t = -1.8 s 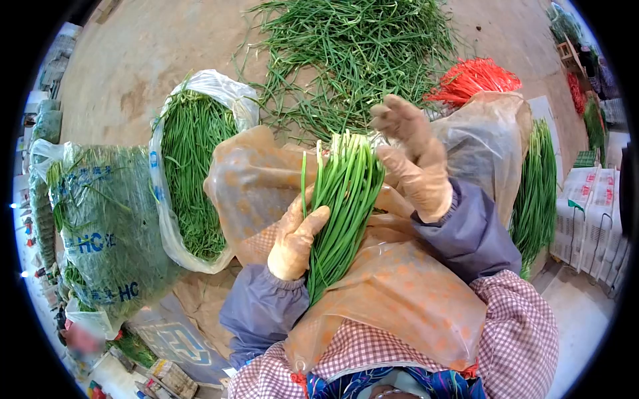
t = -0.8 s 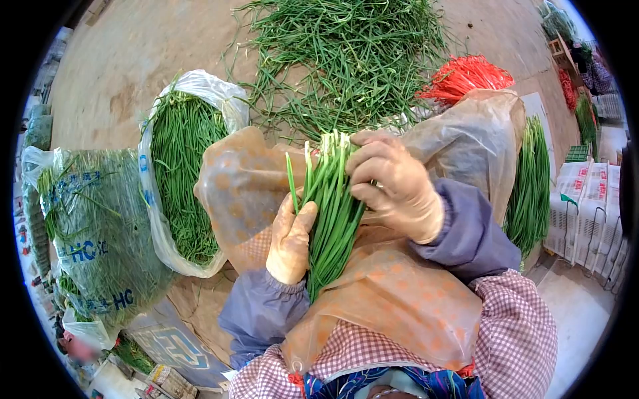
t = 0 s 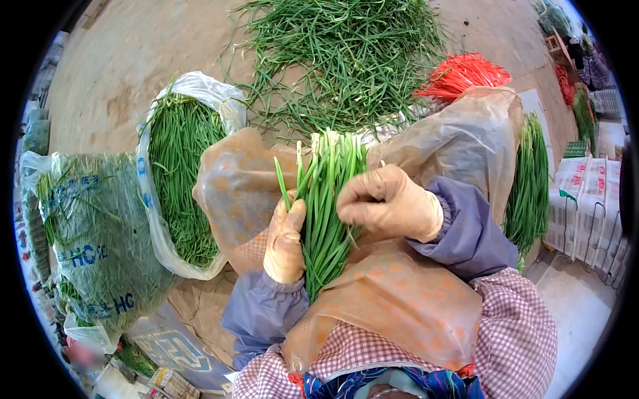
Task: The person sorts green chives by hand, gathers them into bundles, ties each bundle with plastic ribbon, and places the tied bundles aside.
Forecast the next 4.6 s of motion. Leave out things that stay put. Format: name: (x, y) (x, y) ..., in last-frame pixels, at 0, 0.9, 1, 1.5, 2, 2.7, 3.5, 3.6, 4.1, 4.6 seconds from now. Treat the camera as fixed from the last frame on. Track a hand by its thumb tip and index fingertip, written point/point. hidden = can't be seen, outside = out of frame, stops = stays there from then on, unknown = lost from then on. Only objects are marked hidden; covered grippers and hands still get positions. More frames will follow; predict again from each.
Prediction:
handful of green chives: (327, 209) (333, 206) (336, 207) (333, 209) (338, 210) (336, 225) (341, 223) (342, 225) (336, 220) (333, 226)
left hand: (298, 202)/(311, 191) (301, 204)/(312, 188) (302, 204)/(313, 188) (304, 209)/(307, 187) (323, 211)/(314, 181) (334, 197)/(325, 169) (322, 198)/(329, 181) (321, 199)/(328, 182) (310, 195)/(319, 181) (310, 195)/(316, 180)
right hand: (346, 218)/(344, 215) (429, 135)/(417, 127) (409, 122)/(402, 115) (496, 78)/(485, 74) (370, 153)/(331, 135) (345, 175)/(329, 148) (353, 172)/(348, 139) (344, 186)/(342, 151) (335, 187)/(321, 163) (325, 182)/(312, 164)

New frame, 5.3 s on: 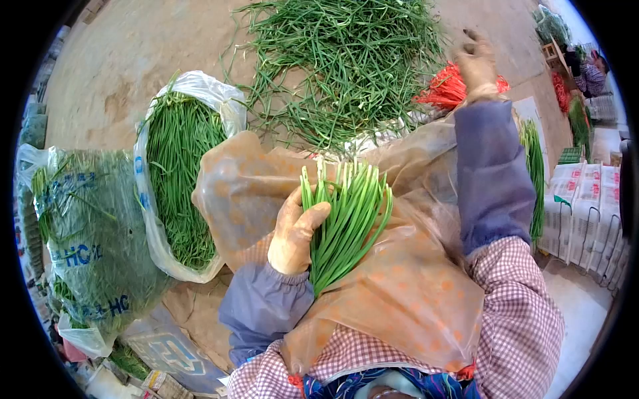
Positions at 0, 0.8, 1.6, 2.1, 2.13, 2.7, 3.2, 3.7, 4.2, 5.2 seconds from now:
handful of green chives: (344, 219) (346, 228) (348, 220) (309, 272) (311, 272) (393, 53) (354, 177) (343, 126) (407, 137) (558, 166)
left hand: (325, 206)/(331, 186) (337, 209)/(326, 180) (327, 214)/(305, 174) (354, 234)/(335, 187) (355, 234)/(337, 187) (288, 214)/(244, 119) (414, 190)/(396, 52) (383, 145)/(382, 102) (427, 121)/(406, 80) (498, 174)/(490, 169)
right hand: (443, 48)/(448, 37) (333, 189)/(322, 171) (381, 164)/(340, 151) (307, 204)/(288, 155) (308, 200)/(292, 155) (501, 7)/outside (367, 82)/(368, 39) (322, 63)/(320, 55) (531, 90)/(515, 55) (549, 195)/(568, 171)

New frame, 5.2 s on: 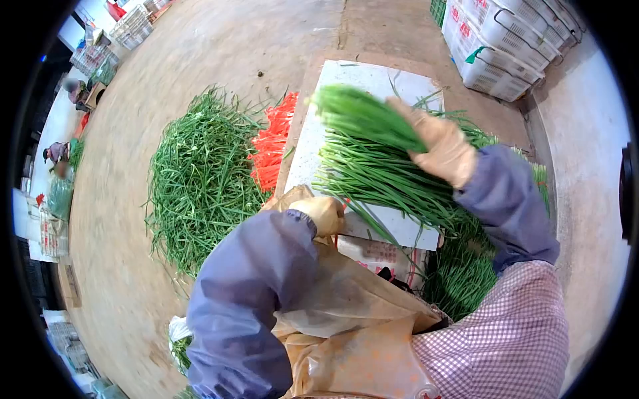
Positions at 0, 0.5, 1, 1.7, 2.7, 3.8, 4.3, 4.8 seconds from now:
handful of green chives: (377, 120) (394, 122) hidden hidden hidden hidden hidden hidden
large bundle of green chives: (394, 178) (395, 160) (406, 152) (406, 152) (374, 199) (367, 193) (375, 206) (371, 201)
red plastic ribbon: (345, 204) (337, 226) (339, 228) (366, 157) (353, 195) (357, 211) (349, 164) (345, 155)
left hand: (342, 221)/(338, 217) (361, 195)/(356, 196) (352, 185)/(350, 188) (361, 199)/(365, 190) (344, 203)/(341, 202) (334, 225)/(335, 214) (348, 193)/(345, 185) (343, 174)/(337, 175)
right hand: (414, 151)/(392, 102) (404, 176)/(388, 130) (356, 223)/(356, 218) (368, 185)/(367, 183) (356, 143)/(360, 154) (352, 138)/(353, 135) (345, 156)/(342, 152) (347, 156)/(343, 151)

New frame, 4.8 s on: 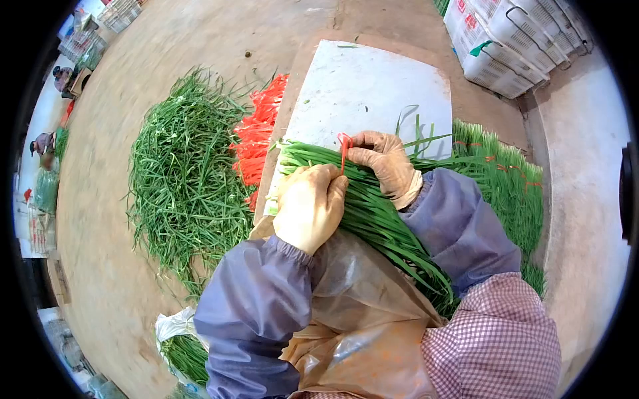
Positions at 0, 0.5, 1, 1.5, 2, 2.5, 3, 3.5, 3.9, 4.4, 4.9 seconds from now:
large bundle of green chives: (371, 209) (383, 213) (373, 197) (375, 203) (392, 171) (382, 171) (390, 175) (399, 79) (383, 81) (354, 165) (363, 150)
red plastic ribbon: (343, 155) (354, 150) (363, 146) (360, 140) (357, 135) (338, 183) hidden hidden hidden (317, 181) (326, 162)
left hand: (341, 179)/(333, 178) (340, 174)/(339, 177) (349, 161)/(344, 160) (346, 176)/(340, 166) (350, 147)/(347, 141) (326, 194)/(315, 151) (334, 196)/(314, 160) (346, 229)/(222, 90) (296, 128)/(278, 103) (209, 175)/(216, 158) (222, 165)/(211, 132)
right hand: (346, 156)/(341, 148) (351, 153)/(342, 148) (355, 146)/(350, 141) (358, 128)/(352, 120) (359, 84)/(353, 83) (353, 220)/(354, 223) (344, 238)/(343, 224) (416, 125)/(411, 114) (343, 161)/(345, 151) (322, 220)/(328, 236) (331, 202)/(338, 214)

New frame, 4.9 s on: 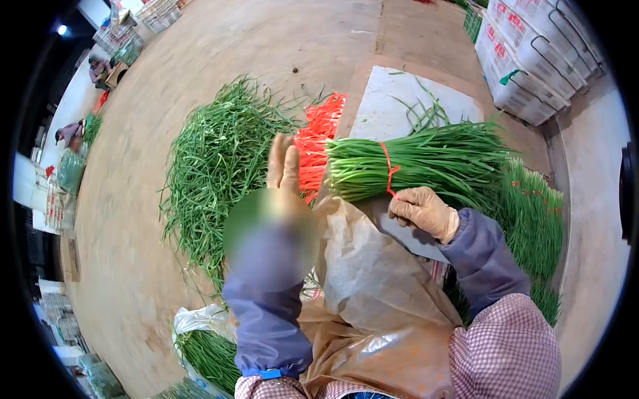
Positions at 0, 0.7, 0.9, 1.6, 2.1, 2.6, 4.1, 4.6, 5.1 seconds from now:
large bundle of green chives: (417, 165) (442, 161) (442, 163) (447, 163) (450, 161) (435, 158) (423, 146) (416, 156) (416, 163)
red plastic ribbon: (389, 172) (403, 172) (398, 197) (392, 204) (414, 198) (391, 181) (383, 169) (393, 177) (390, 193)
left hand: (309, 162)/(291, 134) (383, 177)/(383, 135) (381, 200)/(386, 139) (388, 202)/(401, 140) (390, 181)/(397, 140) (387, 196)/(376, 139) (384, 194)/(364, 139) (386, 189)/(364, 140) (383, 192)/(369, 139)
right hand: (392, 205)/(395, 216) (413, 200)/(405, 221) (403, 239)/(402, 248) (509, 154)/(503, 152) (413, 194)/(408, 183) (400, 182)/(402, 177) (383, 164)/(384, 170) (402, 198)/(406, 192) (399, 235)/(401, 236)

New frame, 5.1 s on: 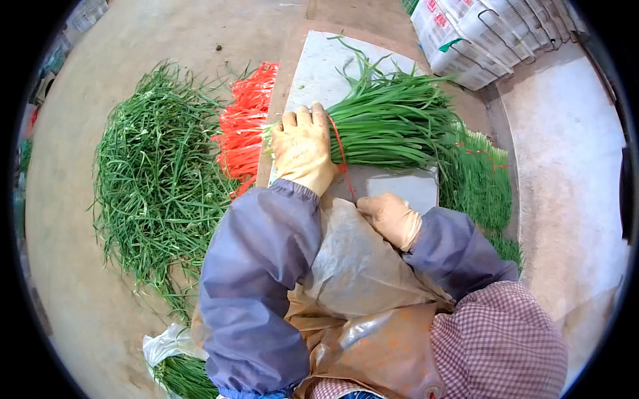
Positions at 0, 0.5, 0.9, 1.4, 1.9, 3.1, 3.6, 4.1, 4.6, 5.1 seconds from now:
large bundle of green chives: (371, 128) (384, 104) (390, 118) (401, 117) (400, 119) (338, 86) (217, 347) (232, 364) (227, 381) (234, 362)
red plastic ribbon: (342, 165) (392, 162) (353, 154) (373, 189) (382, 180) (339, 180) hidden hidden hidden hidden
left hand: (335, 164)/(314, 105) (339, 149)/(332, 94) (338, 160)/(326, 96) (346, 171)/(336, 95) (352, 168)/(345, 92) (220, 171)/(227, 58) outside outside outside outside
right hand: (360, 211)/(362, 211) (399, 114)/(383, 144) (364, 204)/(359, 215) (437, 172)/(432, 171) (442, 169)/(436, 167) (426, 234)/(413, 232) (389, 343)/(381, 339) (255, 397)/(243, 393) (225, 377)/(222, 356) (200, 325)/(204, 323)

